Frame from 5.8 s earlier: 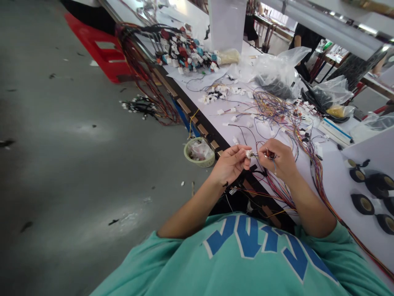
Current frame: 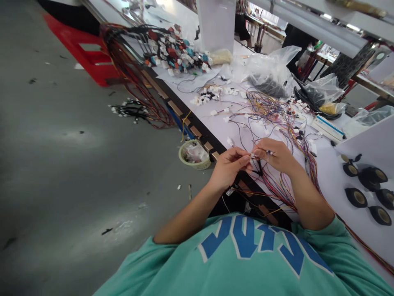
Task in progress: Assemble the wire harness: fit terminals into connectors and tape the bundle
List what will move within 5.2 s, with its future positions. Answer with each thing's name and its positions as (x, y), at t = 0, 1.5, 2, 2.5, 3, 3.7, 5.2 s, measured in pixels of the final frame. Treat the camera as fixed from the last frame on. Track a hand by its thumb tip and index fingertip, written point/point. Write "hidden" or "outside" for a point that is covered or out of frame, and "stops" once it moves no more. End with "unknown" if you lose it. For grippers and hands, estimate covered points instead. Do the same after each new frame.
white plastic connector: (251, 157) (245, 157) (245, 157) (246, 157) (246, 157) (258, 153) (245, 153)
left hand: (252, 159)/(247, 158) (247, 152)/(245, 155) (249, 151)/(244, 156) (250, 150)/(247, 154) (249, 153)/(245, 156) (258, 161)/(256, 163) (247, 149)/(245, 151)
right hand: (253, 151)/(252, 157) (256, 155)/(255, 159) (254, 155)/(253, 160) (255, 155)/(254, 159) (251, 153)/(250, 157) (262, 146)/(256, 140) (252, 155)/(251, 160)

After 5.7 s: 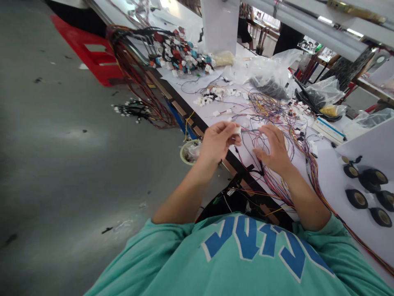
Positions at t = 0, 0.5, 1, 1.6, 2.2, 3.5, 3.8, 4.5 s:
white plastic connector: (238, 131) (226, 82) hidden hidden (290, 77) (313, 152) (315, 155) (329, 165)
bundle of multicolored wires: (252, 132) (240, 102) (256, 114) (282, 114) (289, 112) (300, 160) (304, 165) (315, 177)
black tape roll: (356, 198) (356, 198) (356, 198) (356, 198) (356, 198) (356, 198) (356, 198) (349, 194)
left hand: (239, 122)/(237, 129) (224, 73)/(227, 80) (231, 107)/(228, 109) (259, 155)/(256, 154) (256, 150)/(255, 148) (301, 162)/(295, 160) (304, 169)/(297, 168) (325, 183)/(311, 174)
right hand: (252, 149)/(255, 132) (233, 110)/(232, 108) (254, 112)/(253, 116) (281, 107)/(280, 113) (286, 109)/(284, 115) (305, 153)/(301, 143) (312, 159)/(306, 142) (346, 197)/(342, 187)

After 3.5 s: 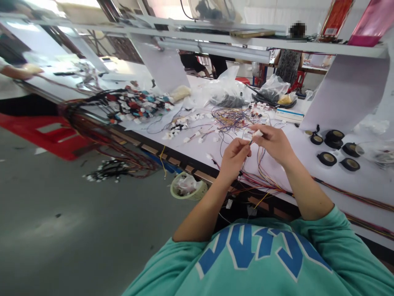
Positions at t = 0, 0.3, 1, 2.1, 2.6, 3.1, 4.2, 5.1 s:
white plastic connector: (257, 134) (262, 136) (277, 139) (284, 141) (288, 150) (292, 153) (292, 149) (298, 143)
bundle of multicolored wires: (251, 145) (258, 147) (271, 152) (275, 150) (281, 160) (281, 157) (282, 155) (286, 154)
black tape roll: (327, 159) (327, 159) (318, 155) (282, 151) (272, 145) (286, 169) (274, 148) (275, 168)
left hand: (251, 146)/(248, 146) (258, 150)/(255, 151) (278, 153)/(269, 152) (280, 149)/(273, 153) (284, 161)/(277, 161) (283, 165)/(278, 158) (282, 167)/(274, 157) (282, 187)/(278, 157)
right hand: (251, 137)/(247, 132) (259, 140)/(252, 129) (316, 159)/(311, 152) (282, 156)/(275, 150) (280, 156)/(275, 153) (282, 157)/(280, 155) (281, 153)/(284, 155) (283, 147)/(285, 152)

